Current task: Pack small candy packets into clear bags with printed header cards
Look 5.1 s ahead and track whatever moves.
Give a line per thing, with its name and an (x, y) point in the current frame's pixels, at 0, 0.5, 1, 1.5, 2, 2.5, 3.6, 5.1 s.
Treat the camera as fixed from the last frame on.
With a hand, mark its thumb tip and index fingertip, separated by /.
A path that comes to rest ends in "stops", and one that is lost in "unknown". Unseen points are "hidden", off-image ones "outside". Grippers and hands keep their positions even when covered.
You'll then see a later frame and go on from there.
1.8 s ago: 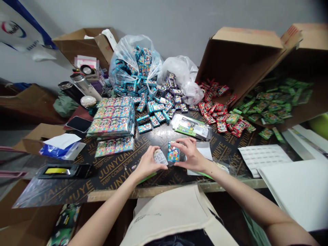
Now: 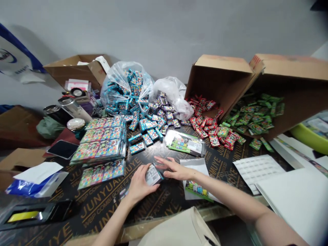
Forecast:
clear bag with printed card: (144, 180) (141, 185) (140, 189) (135, 195) (140, 190) (141, 193) (151, 178) (137, 196)
purple candy packet: hidden (171, 124) (166, 124) (159, 182) (172, 164) (171, 163) hidden hidden
left hand: (157, 184)/(152, 165) (157, 188)/(161, 169) (163, 191)/(162, 171) (157, 172)/(153, 163) (150, 194)/(145, 169) (153, 196)/(146, 173) (158, 185)/(156, 164) (164, 178)/(166, 177)
right hand: (162, 180)/(155, 160) (168, 130)/(168, 123) (164, 131)/(166, 117) (169, 198)/(163, 169) (167, 170)/(168, 154) (165, 177)/(165, 166) (172, 183)/(171, 158) (170, 190)/(166, 163)

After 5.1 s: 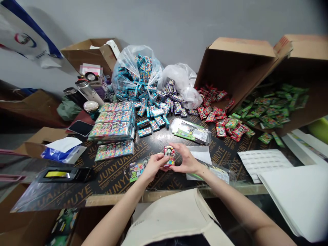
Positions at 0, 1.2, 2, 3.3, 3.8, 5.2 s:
clear bag with printed card: (143, 169) (158, 159) (164, 156) (150, 163) (154, 164) (171, 169)
red candy packet: (169, 156) (179, 155) hidden hidden hidden hidden
left hand: (168, 157)/(170, 157) (165, 169)/(159, 143) (167, 162)/(163, 142) (162, 168)/(158, 150) (161, 174)/(157, 147) (158, 153)/(164, 153)
right hand: (173, 167)/(171, 144) (184, 166)/(175, 147) (220, 135)/(226, 123) (176, 165)/(173, 146) (177, 173)/(169, 148) (175, 145)/(176, 140)

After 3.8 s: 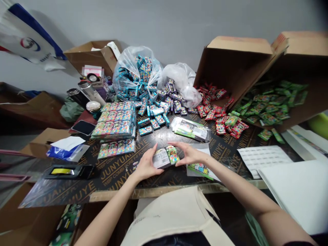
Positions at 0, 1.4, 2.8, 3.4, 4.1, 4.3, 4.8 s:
clear bag with printed card: (155, 161) (171, 164) (177, 165) (175, 163) stops
left hand: (162, 170)/(157, 144) (159, 149)/(165, 150) (173, 149)/(176, 148) (171, 145)/(173, 144) (172, 147)/(174, 146) (170, 148)/(171, 147) (173, 148)/(170, 147)
right hand: (177, 168)/(169, 144) (175, 142)/(176, 137) (197, 140)/(193, 140) (201, 146)/(199, 145) (183, 139)/(184, 141) (171, 144)/(174, 145) (170, 144)/(172, 142)

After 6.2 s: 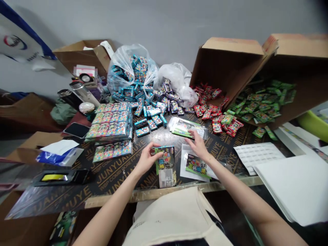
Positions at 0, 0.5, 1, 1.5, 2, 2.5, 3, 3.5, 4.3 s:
clear bag with printed card: (166, 166) (166, 169) (165, 169) (136, 153) (113, 150) stops
clear bag with printed card: hidden hidden hidden (185, 127) (185, 127) (185, 127) (197, 124) (163, 151) (160, 162)
left hand: (163, 153)/(161, 147) (162, 154)/(162, 153) (165, 153)/(161, 152) (138, 159)/(138, 149) (130, 155)/(130, 148) (174, 172)/(175, 159) (191, 177)/(191, 159) (161, 144)/(173, 141) (166, 161)/(171, 155)
right hand: (186, 139)/(186, 133) (167, 144)/(169, 144) (161, 150)/(166, 149) (184, 149)/(186, 143) (196, 157)/(196, 154) (193, 134)/(196, 126) (199, 122)/(199, 122) (172, 147)/(179, 135) (170, 158)/(165, 141)

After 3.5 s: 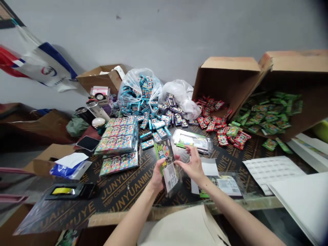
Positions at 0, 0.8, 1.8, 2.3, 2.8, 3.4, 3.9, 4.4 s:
clear bag with printed card: (167, 166) (164, 178) (164, 174) (169, 163) (171, 171) (172, 184) (172, 186) (171, 187)
left hand: (166, 158)/(178, 155) (170, 176)/(176, 170) (164, 168)/(164, 175) (164, 169)/(166, 165) (169, 175)/(170, 166) (167, 165)/(170, 161) (169, 168)/(168, 165) (168, 174)/(169, 177)
right hand: (176, 161)/(183, 149) (175, 173)/(169, 155) (168, 157)/(167, 156) (171, 170)/(170, 165) (174, 157)/(175, 151) (180, 163)/(179, 160) (180, 166)/(177, 163) (183, 173)/(179, 170)

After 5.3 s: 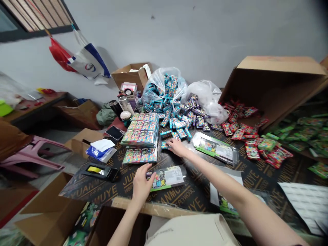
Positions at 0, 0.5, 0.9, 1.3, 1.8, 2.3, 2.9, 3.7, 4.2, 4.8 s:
clear bag with printed card: (165, 178) (163, 179) (166, 179) (171, 176) (172, 171) (169, 176) (170, 179) (173, 180) (171, 181) (173, 176)
blue candy packet: (166, 144) (186, 166) (193, 169) (195, 174) hidden hidden hidden hidden hidden hidden
purple candy packet: hidden hidden hidden hidden hidden (213, 125) (213, 127) (196, 164) (198, 163) (196, 173)
left hand: (155, 172)/(153, 165) (184, 165)/(184, 171) (177, 187)/(177, 160) (180, 186)/(178, 158) (182, 178)/(178, 155) (177, 184)/(178, 162) (179, 184)/(179, 163) (190, 161)/(192, 163) (189, 183)/(185, 164) (181, 185)/(178, 157)
right hand: (169, 148)/(167, 146) (187, 180)/(185, 153) (191, 186)/(189, 158) (193, 191)/(188, 162) (195, 160)/(193, 148) (211, 129)/(213, 123) (211, 129)/(213, 126) (206, 160)/(197, 150) (199, 176)/(197, 155) (204, 187)/(197, 163)

